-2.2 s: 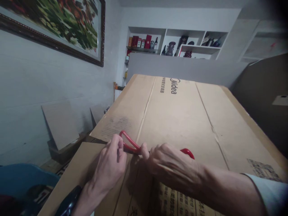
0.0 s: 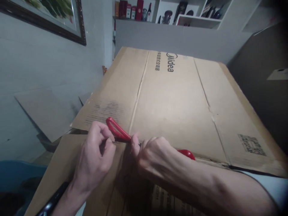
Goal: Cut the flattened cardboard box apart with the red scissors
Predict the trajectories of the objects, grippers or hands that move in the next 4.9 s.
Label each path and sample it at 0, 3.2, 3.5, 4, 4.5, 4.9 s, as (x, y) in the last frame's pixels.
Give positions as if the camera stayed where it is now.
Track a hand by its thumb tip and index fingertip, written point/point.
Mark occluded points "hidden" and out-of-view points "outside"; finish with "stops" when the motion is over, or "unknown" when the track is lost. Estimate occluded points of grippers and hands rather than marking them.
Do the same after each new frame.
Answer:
red-handled scissors: (145, 146) hidden (181, 126) (167, 113) (162, 115) (173, 123)
left hand: (112, 139)/(108, 137) (121, 139)/(120, 141) (135, 145)/(127, 143) (137, 143)/(132, 144) (138, 144)/(135, 148) (130, 140)/(125, 143)

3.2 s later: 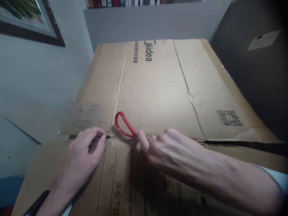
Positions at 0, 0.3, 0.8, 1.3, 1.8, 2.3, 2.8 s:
red-handled scissors: hidden (158, 114) (147, 103) (144, 107) (149, 113) (156, 115) (133, 127)
left hand: (104, 137)/(104, 138) (119, 139)/(113, 139) (120, 137)/(117, 139) (121, 138)/(120, 143) (115, 136)/(113, 140) (112, 133)/(113, 138) (99, 124)/(105, 123)

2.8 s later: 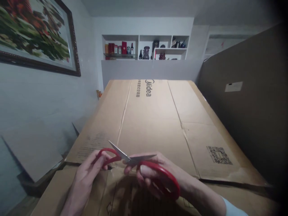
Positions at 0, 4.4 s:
red-handled scissors: (134, 161) (138, 168)
left hand: (104, 156)/(108, 153) (106, 169)/(109, 176)
right hand: (138, 169)/(129, 174) (123, 185)/(133, 183)

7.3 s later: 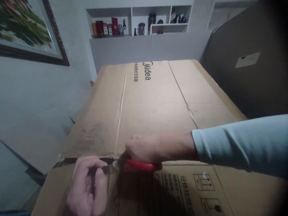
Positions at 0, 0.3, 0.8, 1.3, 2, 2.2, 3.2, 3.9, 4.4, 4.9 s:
red-handled scissors: (134, 164) (151, 159) (134, 133) (134, 118) (134, 119) (131, 122) (174, 163) (153, 155) (159, 156) (152, 165)
left hand: (102, 166)/(104, 168) (111, 166)/(115, 165) (122, 168)/(125, 162) (130, 161)/(124, 170) (132, 163)/(128, 168) (128, 166)/(128, 165) (120, 166)/(123, 162) (123, 167)/(127, 166) (121, 163)/(127, 164) (124, 165)/(127, 165)
right hand: (128, 169)/(135, 170) (146, 164)/(154, 162) (143, 133)/(141, 132) (142, 119)/(141, 121) (140, 121)/(139, 123) (137, 125)/(136, 125) (174, 161)/(188, 162) (136, 152)/(149, 156) (155, 165)/(168, 170) (152, 168)/(164, 177)

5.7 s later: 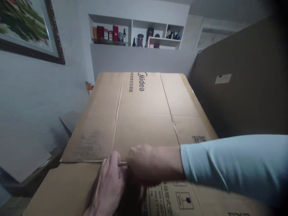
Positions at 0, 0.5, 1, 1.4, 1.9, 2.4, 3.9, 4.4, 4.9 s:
red-handled scissors: (130, 166) (136, 164) (141, 159) (144, 155) (145, 167) (179, 156) hidden (158, 153) (155, 163)
left hand: (118, 166)/(119, 168) (119, 167)/(120, 168) (121, 168)/(120, 171) (115, 165)/(119, 167) (116, 168)/(123, 165) (126, 167)/(122, 170) (126, 170)/(122, 171) (126, 169)/(122, 171) (124, 165)/(122, 174)
right hand: (141, 182)/(139, 175) (137, 189)/(130, 182) unknown

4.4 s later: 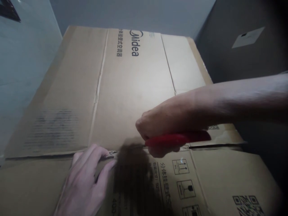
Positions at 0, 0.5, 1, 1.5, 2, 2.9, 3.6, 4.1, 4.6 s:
red-handled scissors: (160, 142) (155, 159) (149, 181) (158, 141) (130, 155) (177, 140) (158, 140) (150, 135) hidden
left hand: (113, 160)/(108, 161) (109, 155)/(108, 166) (107, 155)/(108, 167) (109, 155)/(108, 166) (107, 154)/(108, 165) (113, 157)/(109, 163) (114, 158)/(108, 162) (112, 160)/(107, 165) (113, 158)/(108, 164)
right hand: (151, 135)/(175, 156) (159, 174)/(173, 189) (147, 172)/(163, 175) (153, 151)/(163, 156) (128, 157)/(137, 165) (173, 149)/(193, 153) (156, 151)/(170, 151) (144, 138)/(156, 150) unknown

